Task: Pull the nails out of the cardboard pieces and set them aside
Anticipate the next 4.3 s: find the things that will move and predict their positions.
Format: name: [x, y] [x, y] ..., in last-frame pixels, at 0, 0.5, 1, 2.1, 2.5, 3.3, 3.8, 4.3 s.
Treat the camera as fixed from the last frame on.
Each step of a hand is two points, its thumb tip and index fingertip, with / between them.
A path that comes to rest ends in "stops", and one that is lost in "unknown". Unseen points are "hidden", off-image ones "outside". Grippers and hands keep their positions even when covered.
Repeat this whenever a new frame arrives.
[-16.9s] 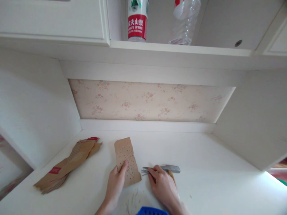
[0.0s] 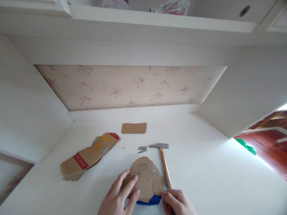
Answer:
rounded torn cardboard piece: [145, 179] [144, 180] [144, 180] [143, 183] [142, 184] [144, 184] [142, 184] [143, 177]
thin metal nail: hidden hidden hidden hidden [158, 154] [160, 180] [152, 184] [154, 183]
left hand: [136, 192]/[136, 176] [133, 198]/[134, 181] [133, 198]/[133, 181] [138, 208]/[134, 188] [138, 208]/[134, 190] [136, 208]/[136, 193] [137, 210]/[136, 193] [155, 190]/[153, 183]
right hand: [159, 190]/[162, 208] [158, 152]/[159, 160] [146, 151]/[145, 153] [147, 147]/[145, 148] [160, 154]/[158, 156] [162, 185]/[158, 187] [152, 186]/[150, 190] [154, 185]/[151, 190]

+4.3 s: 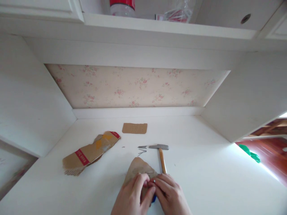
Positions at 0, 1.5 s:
rounded torn cardboard piece: [141, 174] [142, 182]
thin metal nail: [152, 181] [137, 180]
left hand: [153, 188]/[151, 182] [136, 190]/[139, 189]
right hand: [152, 183]/[149, 188] [157, 187]/[153, 178]

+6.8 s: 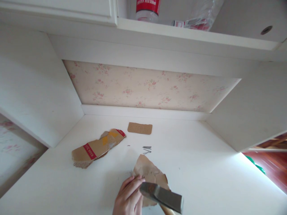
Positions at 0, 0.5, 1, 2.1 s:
left hand: [135, 190]/[146, 189] [138, 189]/[146, 188] [144, 189]/[147, 187] [145, 176]/[147, 185]

